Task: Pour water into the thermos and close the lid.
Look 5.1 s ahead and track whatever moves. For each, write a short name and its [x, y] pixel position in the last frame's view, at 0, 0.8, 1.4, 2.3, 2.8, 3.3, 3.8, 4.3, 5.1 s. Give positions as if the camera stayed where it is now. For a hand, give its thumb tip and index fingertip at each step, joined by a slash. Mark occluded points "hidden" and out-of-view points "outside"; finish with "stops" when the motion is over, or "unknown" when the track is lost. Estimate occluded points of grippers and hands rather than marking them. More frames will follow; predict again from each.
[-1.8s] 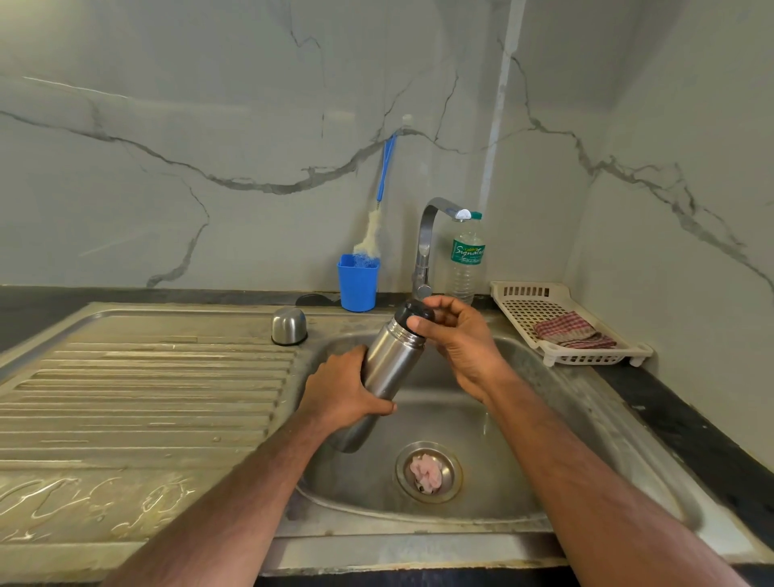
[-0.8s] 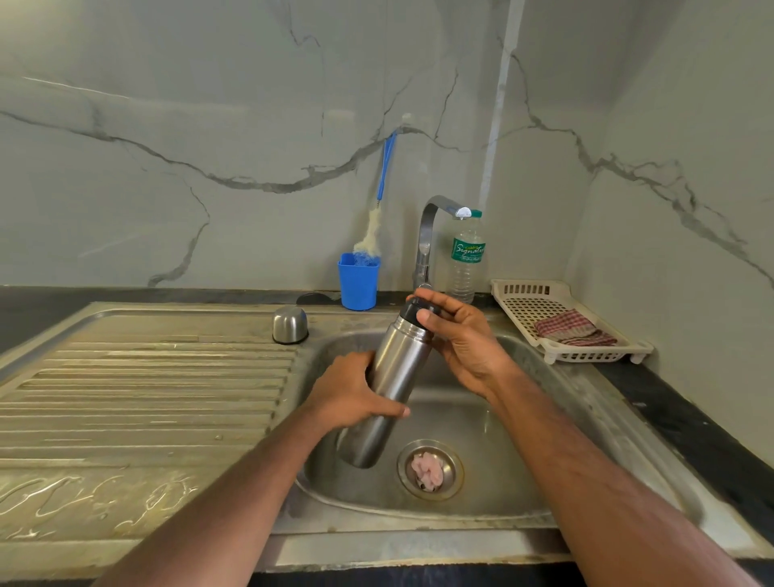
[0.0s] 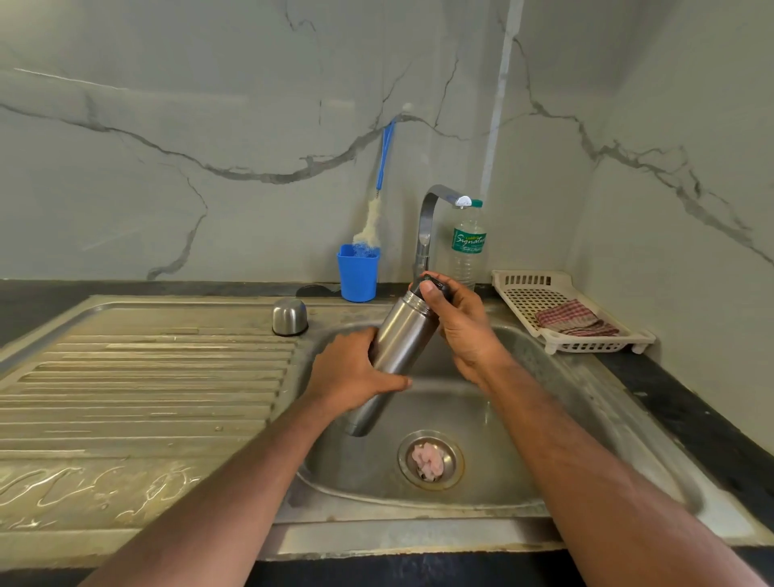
stainless steel thermos: [391, 359] [390, 365] [356, 323] [186, 305] [302, 307] [368, 352] [372, 358] stops
black thermos stopper: [429, 288] [420, 284] [373, 245] [209, 216] [308, 222] [397, 286] hidden hidden hidden
steel thermos cup lid: [289, 316] [289, 316] [289, 316] [279, 316] [350, 308] [461, 268] [412, 299] [408, 301] [408, 304]
left hand: [415, 381]/[385, 336] [416, 386]/[399, 333] [383, 345]/[347, 306] [223, 324]/[181, 283] [335, 321]/[296, 289] [392, 372]/[363, 333] [395, 383]/[369, 330] stops
right hand: [419, 284]/[417, 277] [420, 278]/[410, 273] [424, 265]/[412, 261] [270, 321]/[288, 299] [339, 315]/[352, 296] [466, 266]/[467, 261] [410, 303]/[415, 276] [408, 310]/[416, 282] [398, 305]/[425, 291]

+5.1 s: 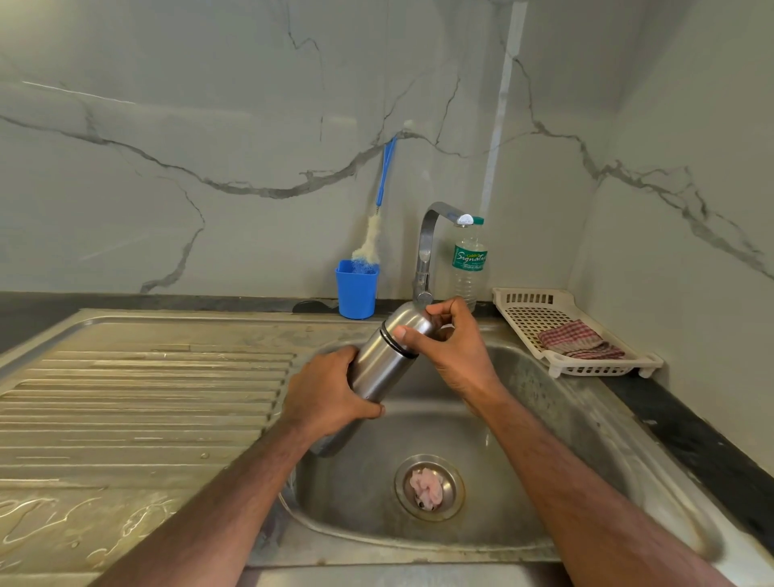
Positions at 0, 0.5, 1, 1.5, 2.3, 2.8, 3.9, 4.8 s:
stainless steel thermos: [368, 380] [372, 381] [372, 381] [373, 382] [377, 381] [377, 380] [394, 395] [403, 388]
steel thermos cup lid: [408, 327] [412, 327] [409, 326] [408, 325] [415, 327] [409, 323] [425, 311] [442, 313]
left hand: [388, 406]/[364, 348] [393, 409]/[370, 350] [393, 408]/[369, 348] [395, 410]/[370, 350] [397, 407]/[373, 349] [397, 406]/[371, 349] [427, 402]/[407, 360] [430, 401]/[415, 354]
right hand: [397, 327]/[426, 311] [409, 335]/[421, 304] [404, 335]/[417, 307] [407, 336]/[409, 302] [403, 324]/[435, 295] [410, 332]/[436, 296] [423, 308]/[417, 301] [423, 313]/[417, 298]

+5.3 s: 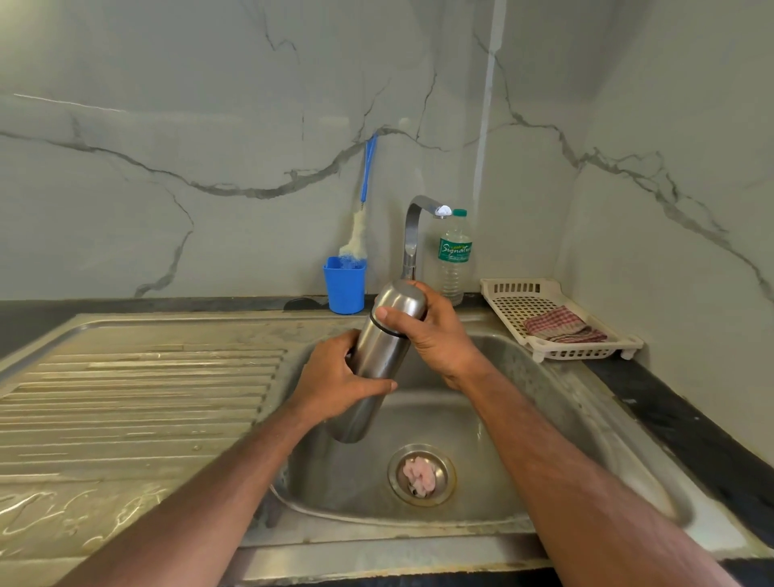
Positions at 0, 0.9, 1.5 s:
stainless steel thermos: [373, 369] [291, 256] [292, 258]
steel thermos cup lid: [400, 306] [280, 196] [285, 202]
left hand: [398, 385]/[375, 341] [314, 252]/[281, 239] [315, 261]/[282, 242]
right hand: [378, 312]/[390, 290] [341, 314]/[343, 313] [351, 312]/[352, 310]

